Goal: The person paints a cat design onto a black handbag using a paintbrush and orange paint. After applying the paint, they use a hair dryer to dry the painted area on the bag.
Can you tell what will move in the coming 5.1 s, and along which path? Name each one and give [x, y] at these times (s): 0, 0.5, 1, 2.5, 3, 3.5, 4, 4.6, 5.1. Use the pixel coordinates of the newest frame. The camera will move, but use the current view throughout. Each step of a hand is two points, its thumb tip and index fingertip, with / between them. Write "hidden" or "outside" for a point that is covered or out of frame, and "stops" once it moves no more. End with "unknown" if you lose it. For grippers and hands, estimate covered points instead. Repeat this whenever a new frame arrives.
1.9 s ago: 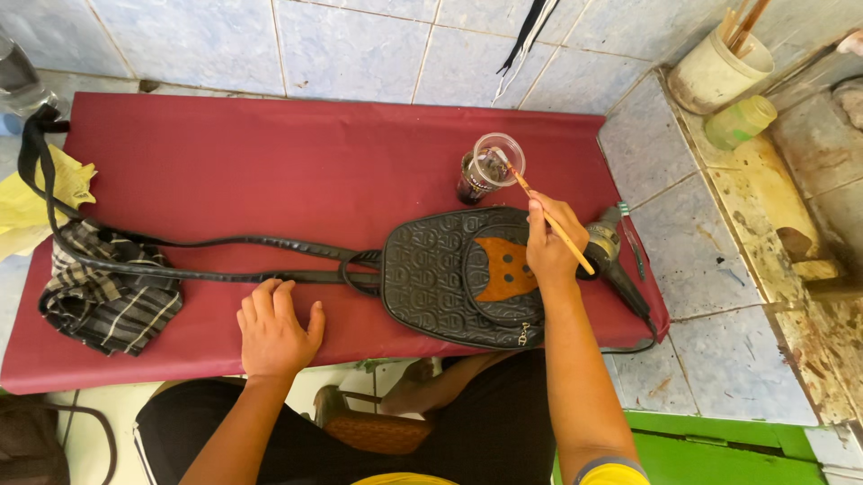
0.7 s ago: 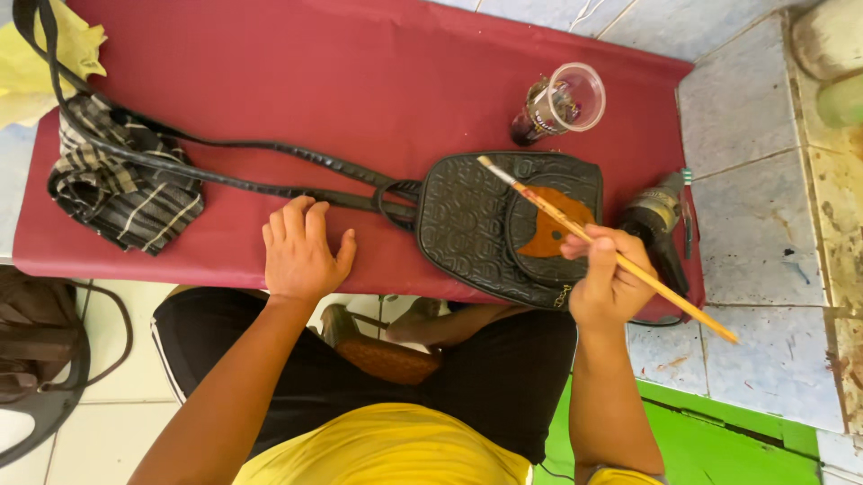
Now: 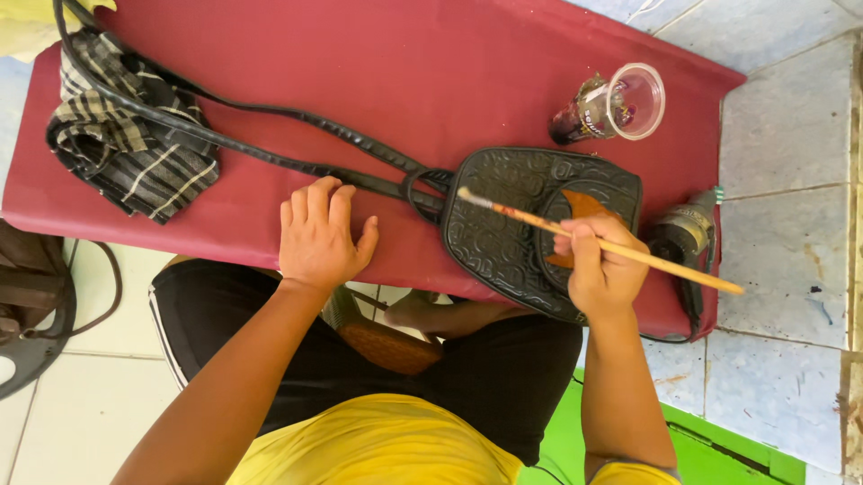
long wooden paintbrush: [597, 242] [632, 239] [631, 214] [633, 292] [641, 306] [622, 247] [621, 274] [618, 225] [620, 217]
right hand: [583, 222]/[566, 228] [609, 217]/[590, 223] [600, 197]/[583, 200] [608, 278]/[591, 279] [614, 290]/[598, 290] [608, 233]/[590, 240] [594, 261]/[581, 275] [612, 215]/[595, 218] [615, 206]/[597, 207]

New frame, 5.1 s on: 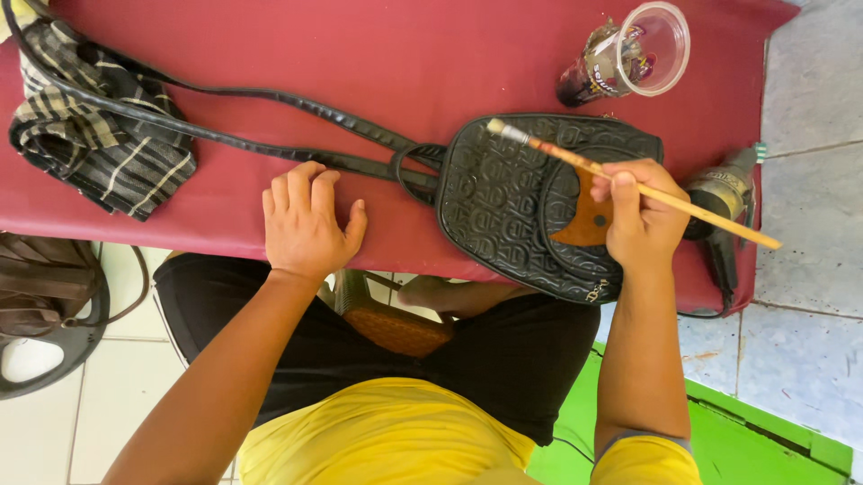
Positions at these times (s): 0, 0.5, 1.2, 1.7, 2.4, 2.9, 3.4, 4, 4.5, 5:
long wooden paintbrush: [631, 185] [628, 175] [642, 194] [636, 204] [644, 245] [618, 276] [613, 300] [661, 322] [646, 268] [651, 247]
right hand: [625, 172]/[605, 174] [620, 163]/[601, 168] [628, 176]/[609, 179] [610, 189]/[593, 205] [605, 233]/[591, 251] [584, 256]/[568, 271] [571, 272]/[557, 285] [605, 293]/[589, 302] [604, 249]/[588, 265] [613, 230]/[597, 253]

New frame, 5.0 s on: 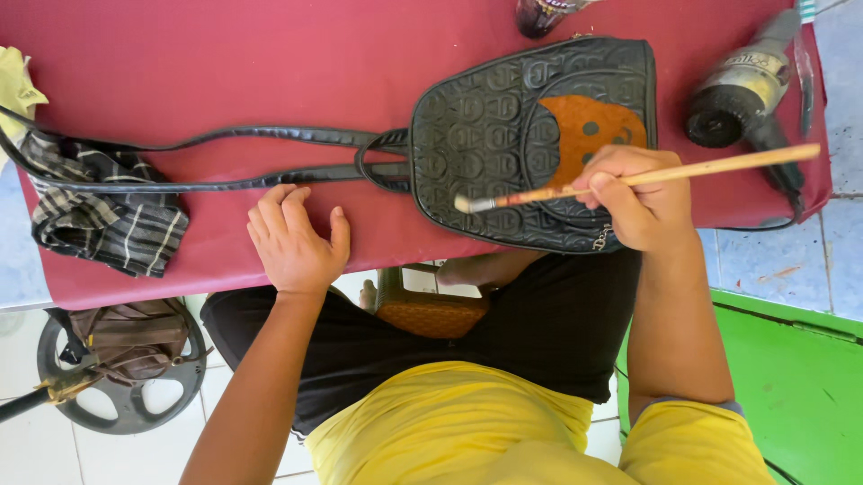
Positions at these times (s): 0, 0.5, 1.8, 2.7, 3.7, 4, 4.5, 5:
long wooden paintbrush: [636, 179] [629, 141] [622, 127] [643, 154] [676, 245] [619, 253] [599, 256] [677, 261]
right hand: [587, 173]/[580, 201] [582, 137]/[575, 167] [589, 123]/[580, 147] [603, 137]/[590, 162] [605, 230]/[597, 247] [561, 238]/[553, 254] [541, 241]/[543, 264] [603, 242]/[595, 256]

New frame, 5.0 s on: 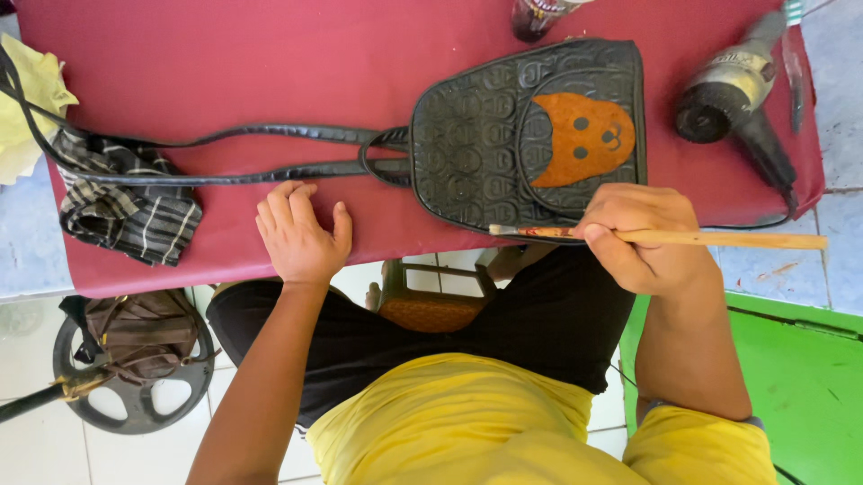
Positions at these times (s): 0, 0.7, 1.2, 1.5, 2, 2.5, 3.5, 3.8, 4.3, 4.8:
long wooden paintbrush: [657, 237] [594, 107] [554, 132] [551, 154] [579, 165] outside [731, 38] [627, 159] [634, 154] [643, 143]
right hand: [587, 221]/[581, 237] [571, 89]/[558, 92] [538, 120]/[524, 120] [532, 138]/[519, 146] [551, 147]/[544, 167] outside [720, 3]/[694, 14] [605, 132]/[584, 143] [597, 137]/[582, 160] [596, 132]/[583, 155]

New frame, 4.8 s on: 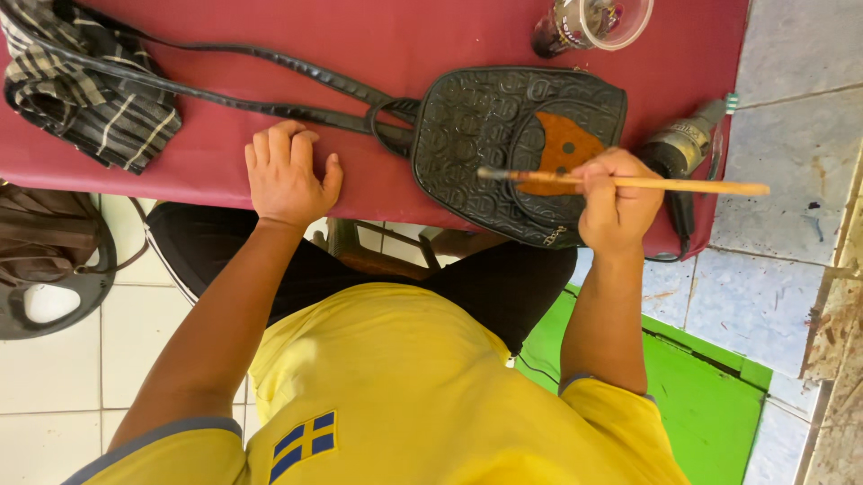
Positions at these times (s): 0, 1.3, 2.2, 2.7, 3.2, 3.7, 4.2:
long wooden paintbrush: [622, 182] [583, 253] [576, 277] [570, 280] [603, 287] [596, 244] [605, 236]
right hand: [590, 161]/[573, 176] [564, 233]/[548, 241] [551, 254]/[539, 259] [542, 254]/[536, 264] [574, 258]/[565, 267] [576, 223]/[563, 233] [586, 217]/[569, 224]

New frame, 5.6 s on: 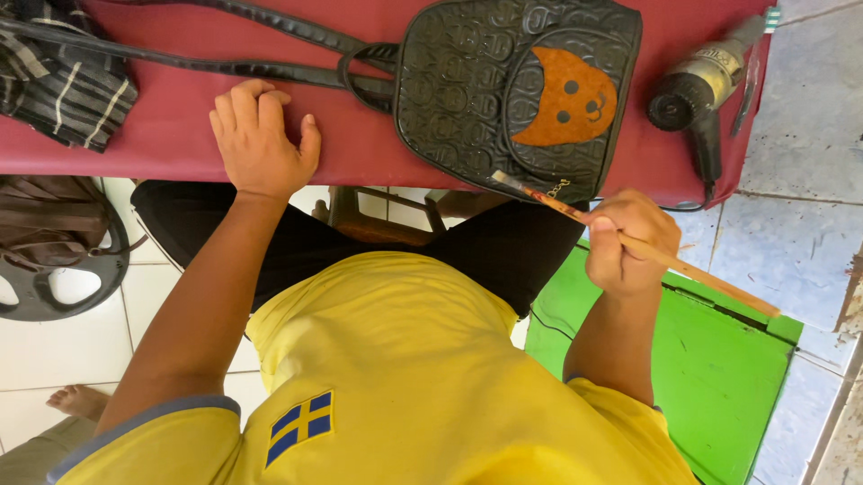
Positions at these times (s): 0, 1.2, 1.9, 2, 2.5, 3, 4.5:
long wooden paintbrush: [632, 244] [593, 182] [595, 105] [606, 95] [559, 98] [559, 87] [590, 61]
right hand: [603, 213]/[588, 223] [569, 153]/[552, 174] [582, 74]/[564, 95] [592, 67]/[571, 84] [545, 74]/[531, 86] [546, 68]/[530, 78] [561, 43]/[549, 76]

